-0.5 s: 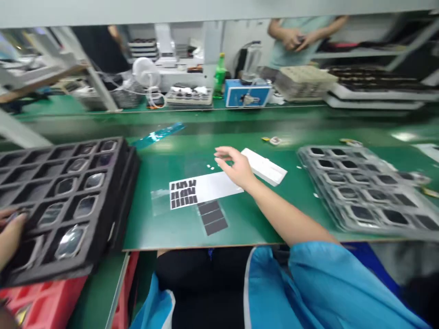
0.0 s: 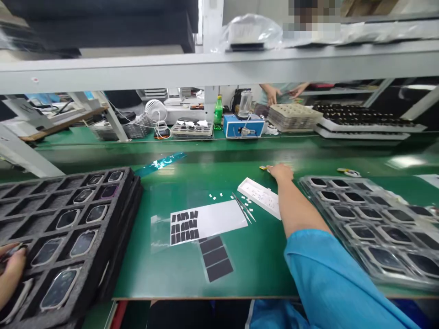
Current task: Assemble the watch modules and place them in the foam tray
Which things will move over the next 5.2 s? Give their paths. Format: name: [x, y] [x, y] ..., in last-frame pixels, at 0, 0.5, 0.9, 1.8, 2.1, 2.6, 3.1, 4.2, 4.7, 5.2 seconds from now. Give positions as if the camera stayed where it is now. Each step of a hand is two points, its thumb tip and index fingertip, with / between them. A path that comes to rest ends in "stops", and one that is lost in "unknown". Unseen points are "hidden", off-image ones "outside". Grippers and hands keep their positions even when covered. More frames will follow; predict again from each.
silver watch module with yellow battery: [269, 168] [252, 161] [204, 211] [203, 210] [202, 210] [202, 207] [200, 211] [206, 218] [183, 208] [183, 213]
right hand: [262, 155]/[272, 162] [247, 165]/[251, 157] [206, 211]/[209, 199] [208, 214]/[205, 215] [208, 214]/[204, 216] [220, 202]/[216, 204] [215, 206]/[212, 196] [211, 211]/[208, 203] [202, 205]/[200, 202] [199, 222]/[197, 223]

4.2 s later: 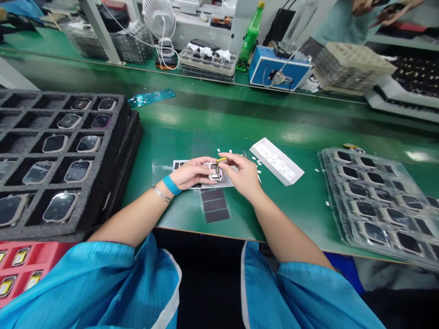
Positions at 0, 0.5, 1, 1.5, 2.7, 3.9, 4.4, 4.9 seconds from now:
silver watch module with yellow battery: [215, 170] [192, 154] [193, 159] [193, 159] [203, 167] [207, 161] [208, 160] [152, 176]
left hand: [216, 171]/[218, 163] [195, 152]/[194, 150] [195, 155]/[194, 154] [196, 155]/[195, 154] [209, 162]/[208, 159] [213, 163]/[213, 153] [215, 162]/[213, 154] [145, 181]/[149, 146]
right hand: [220, 164]/[217, 156] [208, 158]/[207, 154] [202, 175]/[199, 175] [204, 169]/[204, 171] [206, 162]/[211, 154] [206, 166]/[206, 149] [205, 166]/[203, 148] [214, 157]/[216, 148]

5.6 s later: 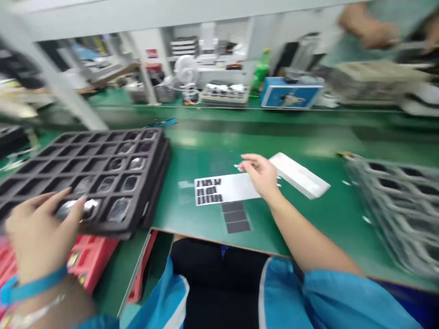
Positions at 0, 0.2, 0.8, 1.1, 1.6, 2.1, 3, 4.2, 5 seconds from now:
silver watch module with yellow battery: [348, 155] [348, 155] [351, 150] [314, 133] [233, 178] [234, 172] [235, 162] [232, 164] [237, 171]
right hand: [244, 162]/[243, 157] [293, 135]/[291, 130] [342, 137]/[353, 145] [311, 142]/[307, 134] [238, 179]/[228, 171] [235, 178]/[231, 167] [240, 170]/[241, 167] [286, 158]/[281, 161] [242, 170]/[240, 167]

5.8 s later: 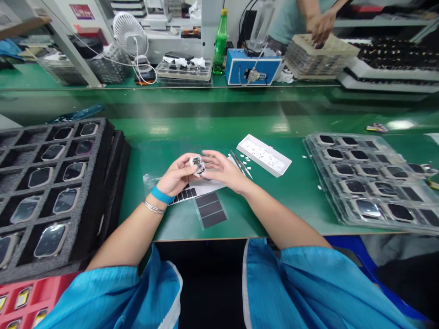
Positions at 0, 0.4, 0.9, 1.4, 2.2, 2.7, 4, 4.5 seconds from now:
silver watch module with yellow battery: [198, 165] [193, 161] [208, 173] [182, 159] [182, 165] [188, 167] [194, 172] [195, 170]
left hand: [199, 167]/[198, 159] [194, 162]/[193, 154] [208, 174]/[210, 164] [185, 158]/[186, 155] [185, 162]/[186, 160] [192, 163]/[193, 161] [197, 168]/[200, 163] [201, 170]/[202, 162]
right hand: [201, 175]/[200, 158] [209, 172]/[205, 165] [209, 163]/[205, 160] [198, 164]/[196, 159] [194, 172]/[192, 175] [196, 168]/[201, 169] [197, 164]/[199, 158] [199, 161]/[197, 161]

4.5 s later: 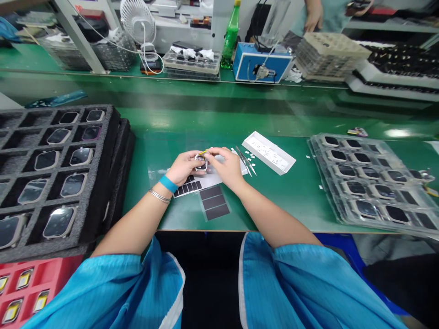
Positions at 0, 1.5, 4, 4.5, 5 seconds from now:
silver watch module with yellow battery: [201, 163] [200, 154] hidden hidden hidden
purple watch module with yellow battery: [357, 132] [357, 132] [330, 134] [352, 76] [259, 125]
left hand: [207, 163]/[209, 155] [201, 150]/[204, 144] unknown
right hand: [206, 154]/[204, 154] [209, 148]/[208, 143] [331, 133]/[339, 131] [345, 81]/[359, 66] [236, 139]/[237, 115]

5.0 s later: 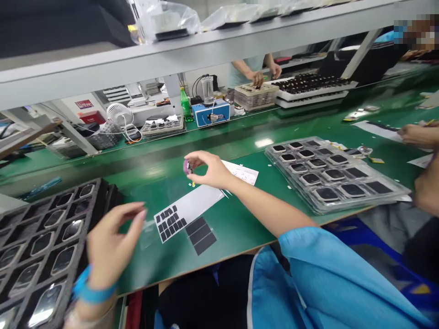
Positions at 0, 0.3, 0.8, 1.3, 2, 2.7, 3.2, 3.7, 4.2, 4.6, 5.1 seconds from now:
purple watch module with yellow battery: [188, 169] [182, 194] [174, 195] [175, 195] [173, 194] [170, 195] [176, 198] [176, 198] [169, 194] [178, 199] [179, 203]
left hand: [146, 211]/[141, 202] [189, 196]/[188, 184] [185, 204]/[180, 188] [187, 205]/[179, 190] [181, 201]/[177, 188] [175, 198]/[176, 187] [183, 204]/[181, 191] [183, 203]/[181, 190] [174, 196]/[172, 187] [183, 202]/[184, 192] [187, 202]/[189, 196]
right hand: [191, 177]/[186, 162] [186, 200]/[188, 189] [184, 199]/[183, 200] [185, 200]/[183, 202] [220, 167]/[217, 169] [192, 194]/[191, 193] [188, 197]/[188, 198] [189, 197]/[188, 202] [184, 205]/[187, 198] [186, 192]/[186, 186] [187, 195]/[182, 194]

